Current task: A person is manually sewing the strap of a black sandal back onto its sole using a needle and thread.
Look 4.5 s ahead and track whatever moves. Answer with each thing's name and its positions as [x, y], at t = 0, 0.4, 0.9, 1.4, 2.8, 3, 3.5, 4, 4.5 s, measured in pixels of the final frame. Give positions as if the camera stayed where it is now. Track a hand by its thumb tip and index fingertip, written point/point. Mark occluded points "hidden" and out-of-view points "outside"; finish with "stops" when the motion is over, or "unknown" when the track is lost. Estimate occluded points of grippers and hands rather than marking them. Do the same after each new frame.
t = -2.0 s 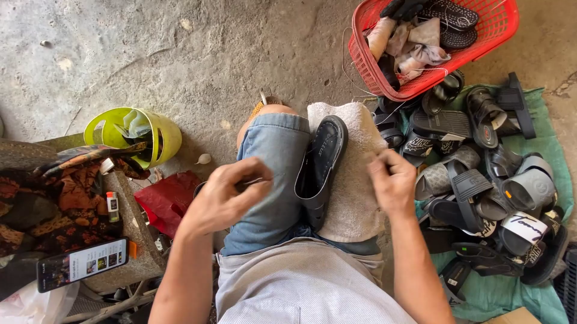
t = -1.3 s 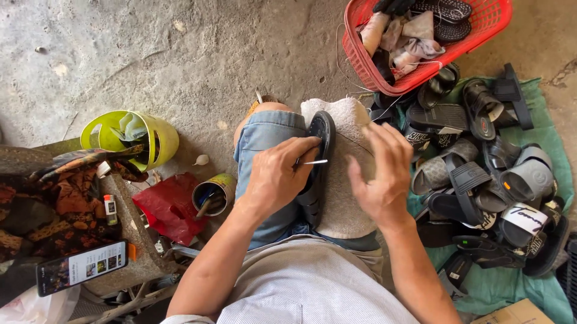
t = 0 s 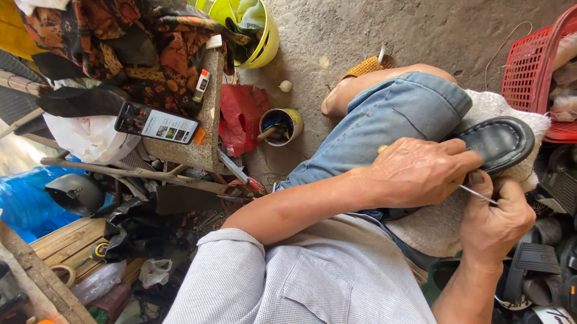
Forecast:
black leather sandal: [482, 151] [466, 156] [490, 207] [493, 247] [489, 228] [478, 221] [472, 219] [457, 228] [457, 231]
sewing awl needle: [471, 192] [450, 207] [495, 287] [455, 170] [495, 184] [490, 173] [503, 166] [479, 158] [489, 160]
black sewing thread: [550, 203] [550, 203] [550, 203] [550, 203] [550, 203] [550, 203] [550, 203] [550, 203] [535, 198]
left hand: [460, 174]/[459, 168] [446, 211]/[437, 199] [488, 285]/[495, 268] [438, 173]/[475, 153] [452, 180]/[502, 181] [442, 173]/[495, 171] [460, 170]/[510, 167] [454, 156]/[486, 159] [463, 158]/[494, 162]
right hand: [479, 171]/[486, 200] [492, 171]/[495, 180] [516, 215]/[514, 233] [536, 238]/[521, 221] [510, 206]/[522, 196] [504, 194]/[516, 188] [499, 190]/[513, 183] [522, 210]/[506, 195] [498, 197]/[496, 179]

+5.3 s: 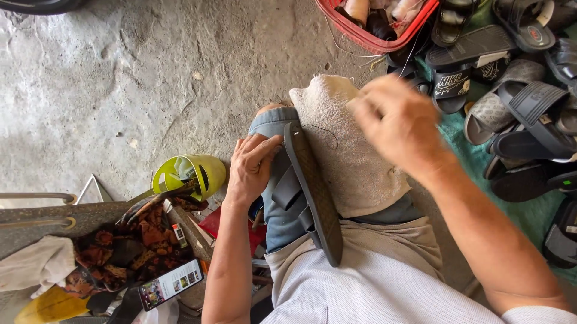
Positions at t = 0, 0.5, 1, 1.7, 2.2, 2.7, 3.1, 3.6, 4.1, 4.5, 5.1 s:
black leather sandal: [311, 193] [301, 183] [304, 172] [301, 172] [303, 177] [335, 190] [331, 186] [331, 186] [324, 177] [322, 172] [325, 182]
sewing awl needle: [281, 138] hidden hidden hidden hidden [268, 173] [262, 159] [251, 145] [265, 128] [254, 150] [263, 148]
left hand: [277, 144]/[284, 137] [275, 148]/[283, 137] [285, 142]/[286, 134] [287, 146]/[279, 146] [291, 151]/[268, 171] [273, 175]/[259, 193] [268, 160]/[257, 178] [249, 154]/[255, 167] [267, 139]/[272, 140] [264, 157]/[268, 167] [267, 157]/[279, 160]
right hand: [361, 98]/[366, 109] [316, 143]/[315, 142] [311, 136]/[305, 126] [322, 139]/[289, 135] [308, 144]/[293, 138] [326, 150]/[302, 135] [337, 147]/[321, 142] [346, 181]/[335, 182] [304, 160]/[301, 131] [293, 144]/[299, 130] [301, 143]/[306, 132]

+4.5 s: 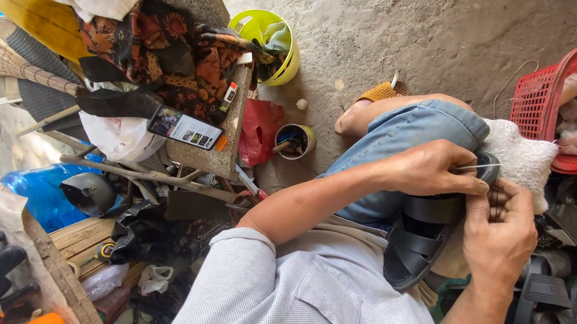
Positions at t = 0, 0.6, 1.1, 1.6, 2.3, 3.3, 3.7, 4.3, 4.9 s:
black leather sandal: [435, 216] [429, 227] [431, 223] [430, 222] [438, 221] [447, 219] [451, 217] [460, 220] [574, 301]
sewing awl needle: [471, 167] [470, 171] [475, 172] [482, 178] [475, 179] [426, 156] [446, 181] [445, 186] [512, 221]
left hand: [479, 189]/[451, 189] [469, 185]/[462, 194] [469, 166]/[455, 163] [468, 168]/[459, 171] [455, 167]/[461, 169] [449, 178]/[443, 178] [452, 184]/[447, 194] [441, 189]/[452, 194] [504, 230]/[523, 225]
right hand: [474, 188]/[492, 185] [478, 195]/[487, 190] [491, 197]/[493, 196] [490, 196]/[489, 195] [489, 194]/[490, 196] [474, 189]/[482, 191] [462, 269]/[451, 286] [430, 242]/[448, 224] [512, 289]/[509, 279]

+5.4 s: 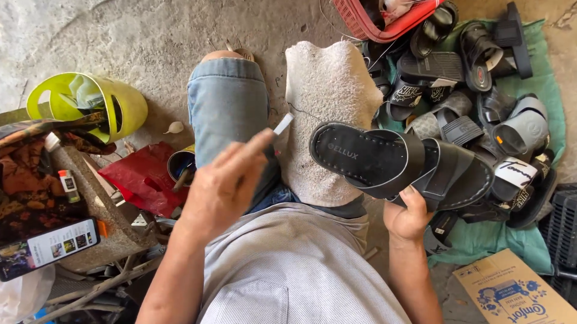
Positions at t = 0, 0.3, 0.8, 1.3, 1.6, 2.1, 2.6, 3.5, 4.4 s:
black leather sandal: [401, 167] [405, 165] [405, 166] [397, 197] [305, 210] [304, 212] [295, 214] [302, 199] [305, 217]
sewing awl needle: [281, 126] [320, 133] [320, 124] [314, 126] [289, 132] [283, 130] [287, 130] hidden [272, 158]
black sewing thread: [303, 112] [303, 112] [303, 112] [303, 112] [303, 112] [303, 112] [303, 112] hidden [337, 184]
left hand: [259, 162]/[271, 134] [291, 159]/[313, 138] [290, 150]/[315, 127] [277, 149]/[306, 127] [262, 148]/[289, 132] [264, 147]/[292, 132] [274, 144]/[293, 129] [272, 161]/[290, 150] [265, 166]/[276, 159]
right hand: [404, 191]/[408, 164] [405, 191]/[416, 160] [404, 194]/[415, 162] [390, 154]/[360, 136] [299, 210]/[307, 171] [302, 211]/[299, 177] [300, 207]/[292, 183] [328, 150]/[331, 127] [374, 217]/[366, 206]

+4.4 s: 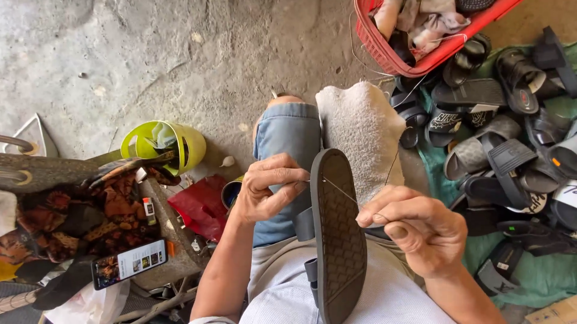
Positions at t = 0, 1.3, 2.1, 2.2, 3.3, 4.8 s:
black leather sandal: [335, 236] [380, 208] [372, 199] [371, 199] [381, 188] [323, 218]
sewing awl needle: [305, 181] hidden hidden hidden [280, 169] [324, 179]
left hand: [299, 188]/[308, 182] [325, 169]/[322, 165] [328, 161]/[319, 156] [326, 163]/[314, 159] [282, 179]/[275, 186] [313, 168]/[310, 172]
right hand: [390, 231]/[383, 221] [366, 163]/[364, 151] [369, 167]/[339, 137] [368, 165]/[337, 140] [421, 201]/[407, 196] [351, 183]/[354, 180]

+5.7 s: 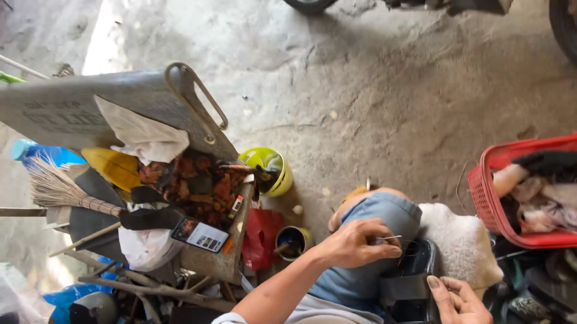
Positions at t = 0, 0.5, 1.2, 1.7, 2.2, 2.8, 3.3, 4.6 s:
black leather sandal: [413, 288] [403, 293] [411, 301] [435, 299] [435, 299] [429, 297] [449, 321] [432, 300]
sewing awl needle: [388, 238] [393, 248] [399, 260] [379, 253] [372, 232] [364, 209] [449, 281] [426, 260]
left hand: [395, 254]/[396, 250] [376, 252]/[375, 261] [399, 266]/[381, 263] [385, 256]/[362, 254] [354, 227]/[349, 224] [344, 227]/[351, 209] [420, 276]/[440, 279] [386, 259]/[418, 256]
right hand: [433, 288]/[437, 287] [440, 291]/[441, 289] [429, 280]/[436, 263] [479, 307]/[466, 316] [442, 307]/[436, 299] [425, 292]/[427, 298] [456, 309]/[447, 311] [426, 291]/[439, 273]

